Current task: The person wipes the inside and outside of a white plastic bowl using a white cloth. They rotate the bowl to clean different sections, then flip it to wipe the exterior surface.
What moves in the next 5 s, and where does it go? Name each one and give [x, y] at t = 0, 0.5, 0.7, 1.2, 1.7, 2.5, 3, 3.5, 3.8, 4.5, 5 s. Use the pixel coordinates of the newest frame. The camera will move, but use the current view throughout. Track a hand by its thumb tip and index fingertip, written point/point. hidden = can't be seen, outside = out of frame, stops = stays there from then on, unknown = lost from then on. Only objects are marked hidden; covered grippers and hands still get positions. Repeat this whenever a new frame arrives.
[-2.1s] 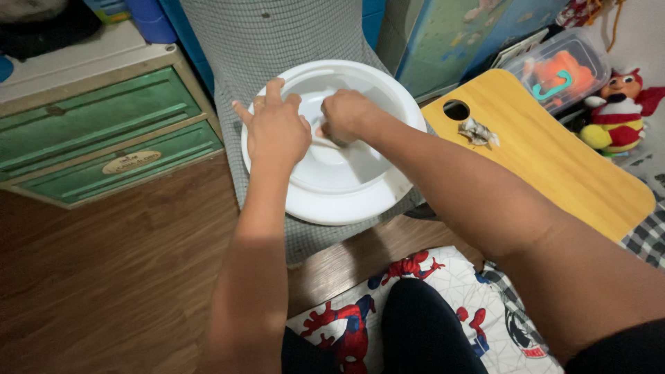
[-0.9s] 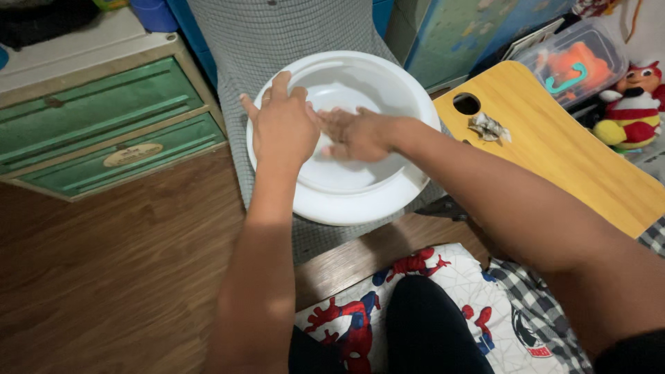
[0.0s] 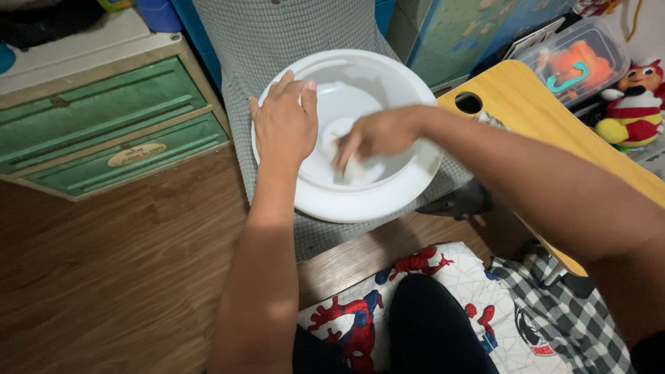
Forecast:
white plastic bowl: [347, 135] [350, 135] [353, 137] [356, 134] [357, 140] [372, 88] [398, 101] [384, 96] [395, 97] [405, 112] [404, 97]
white cloth: [351, 166] [331, 126] [317, 138] [315, 124] [366, 139] [360, 135] [326, 186] [351, 167] [360, 170] [388, 190] [365, 170]
left hand: [310, 85]/[304, 87] [300, 75]/[296, 76] [304, 75]/[297, 77] [294, 74]/[301, 90] [311, 100]/[288, 74] [321, 54]/outside [355, 109]/outside [370, 75]/outside [368, 78]/outside [356, 104]/[391, 0] [334, 101]/[387, 12]
right hand: [361, 161]/[343, 173] [335, 132]/[348, 116] [314, 149]/[317, 133] [307, 167]/[296, 154] [350, 153]/[364, 145] [394, 142]/[384, 132] [330, 186]/[329, 190] [372, 157]/[370, 149] [378, 174]/[376, 149] [395, 214]/[383, 180] [372, 176]/[373, 164]

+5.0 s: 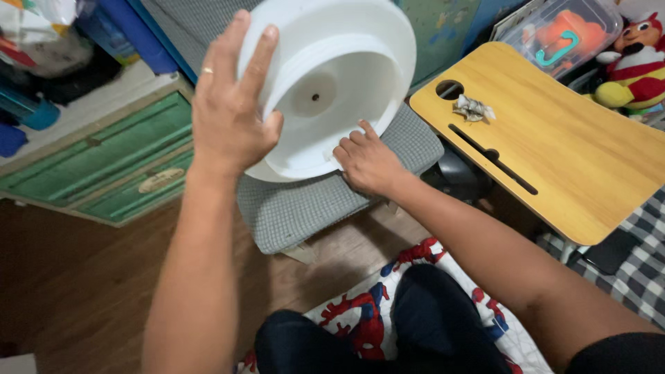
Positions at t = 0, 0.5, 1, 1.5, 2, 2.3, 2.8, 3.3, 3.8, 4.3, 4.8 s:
white plastic bowl: [322, 91] [324, 89] [308, 84] [306, 87] [301, 86] [307, 81] [308, 80] [312, 78] [314, 76] [316, 79] [320, 75]
white cloth: [339, 163] [319, 177] [335, 143] [331, 175] [307, 170] [358, 150] [342, 161] [343, 159] [352, 152] stops
left hand: [275, 106]/[274, 32] [307, 62]/outside [304, 75]/outside [310, 79]/outside [306, 73]/outside [316, 61]/outside [321, 56]/outside [322, 35]/outside [326, 30]/outside [320, 30]/outside [327, 16]/outside
right hand: [346, 168]/[346, 157] [328, 188]/[317, 170] [330, 194]/[335, 152] [330, 204]/[326, 158] [323, 217]/[318, 160] [350, 206]/[345, 158] [355, 199]/[343, 155] [359, 199]/[341, 153] [358, 196]/[348, 152] [365, 191]/[350, 151] [362, 163]/[350, 139]

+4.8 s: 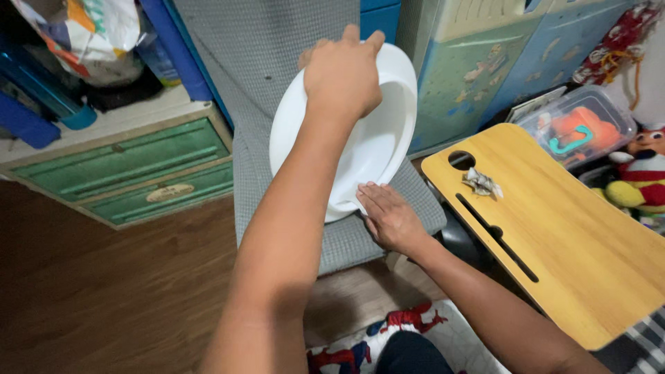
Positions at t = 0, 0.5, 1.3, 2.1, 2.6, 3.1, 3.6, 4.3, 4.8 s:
white plastic bowl: [344, 132] [343, 156] [346, 139] [347, 138] [343, 140] [339, 142] [342, 140] [341, 146] [331, 152]
white cloth: [356, 203] [344, 211] [378, 196] [350, 213] [343, 206] [343, 208] [375, 193] [341, 212] [370, 193]
left hand: [360, 85]/[375, 39] [356, 130]/[381, 77] [356, 102]/[380, 49] [362, 108]/[384, 51] [349, 118]/[374, 59] [344, 119]/[370, 61] [344, 119]/[365, 62] [342, 120]/[352, 70] [272, 168]/[245, 122]
right hand: [367, 217]/[360, 192] [367, 238]/[353, 220] [363, 235]/[370, 186] [347, 238]/[345, 212] [342, 244]/[339, 216] [334, 249]/[333, 213] [359, 247]/[360, 199] [334, 252]/[332, 216] [374, 213]/[369, 209]

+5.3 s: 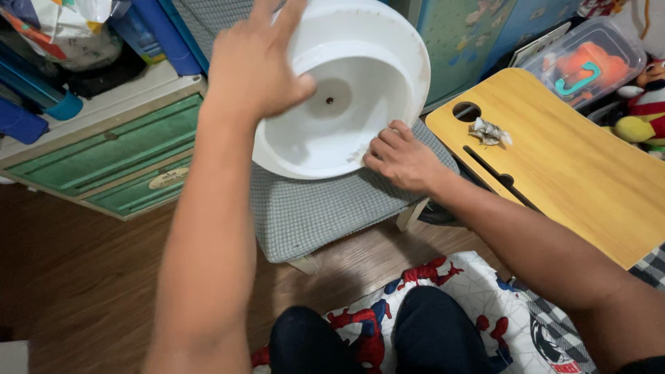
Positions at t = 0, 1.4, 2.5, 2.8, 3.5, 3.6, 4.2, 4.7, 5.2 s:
white plastic bowl: [335, 93] [330, 106] [331, 107] [339, 108] [342, 106] [340, 108] [333, 100] [336, 100] [339, 105]
white cloth: [369, 156] [331, 188] [361, 161] [329, 191] [337, 179] [320, 195] [371, 171] [366, 175] [350, 169]
left hand: [302, 79]/outside [306, 99]/[275, 22] [289, 115]/[248, 50] [301, 117]/[262, 53] [299, 116]/[255, 52] [299, 116]/[260, 54] [299, 110]/[253, 43] [304, 110]/[260, 41] [306, 114]/[265, 47]
right hand: [383, 163]/[375, 158] [345, 199]/[334, 183] [371, 180]/[363, 173] [330, 191]/[330, 188] [347, 194]/[336, 181] [327, 202]/[316, 186] [386, 166]/[381, 158] [389, 153]/[365, 152] [361, 156]/[361, 150]

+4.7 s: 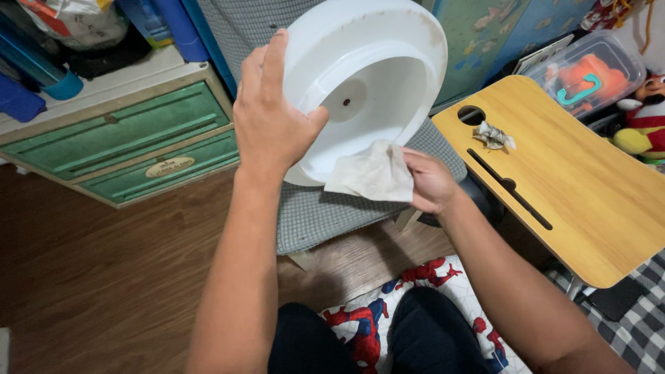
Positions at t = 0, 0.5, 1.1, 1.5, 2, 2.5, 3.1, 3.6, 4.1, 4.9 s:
white plastic bowl: [352, 96] [354, 100] [357, 103] [366, 101] [345, 104] [337, 108] [345, 106] [353, 111] [341, 110] [333, 116]
white cloth: [372, 173] [356, 167] [314, 180] [345, 180] [365, 179] [362, 189] [340, 97] [351, 114] [360, 128] [339, 128]
left hand: [318, 104]/[281, 30] [319, 108]/[285, 36] [325, 109]/[295, 38] [328, 115]/[301, 41] [289, 124]/[242, 76] [280, 116]/[249, 80] [293, 120]/[250, 77] [297, 128]/[257, 78] [288, 130]/[249, 91] [277, 125]/[250, 106]
right hand: [396, 153]/[372, 150] [368, 154]/[368, 149] [314, 193]/[312, 173] [328, 208]/[340, 169] [381, 174]/[376, 170] [374, 193]/[368, 185] [336, 117]/[355, 82] [311, 161]/[309, 129] [348, 138]/[359, 141] [352, 131]/[347, 130]

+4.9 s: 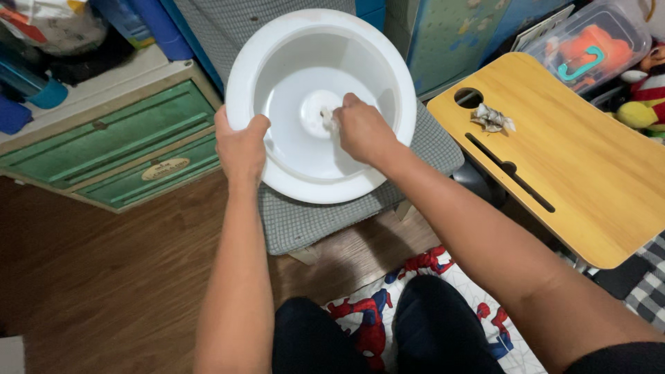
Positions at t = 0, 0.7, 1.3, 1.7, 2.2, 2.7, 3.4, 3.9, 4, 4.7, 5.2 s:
white plastic bowl: [321, 107] [328, 125] [327, 129] [325, 128] [327, 127] stops
white cloth: [329, 118] [325, 114] [316, 118] [340, 127] [321, 121] [318, 123] [319, 126] [339, 80] [347, 71] [331, 126] [326, 86]
left hand: [263, 120]/[234, 102] [270, 126]/[249, 127] [271, 126]/[256, 101] [271, 128]/[256, 101] [275, 128]/[257, 100] stops
right hand: [343, 121]/[337, 120] [348, 114]/[334, 113] [325, 122]/[320, 115] [355, 133]/[348, 131] [338, 128]/[333, 126] [333, 134]/[332, 129] [331, 133]/[333, 127] [336, 81]/[341, 83] [346, 68]/[351, 68] [342, 132]/[344, 129] [340, 86]/[344, 88]

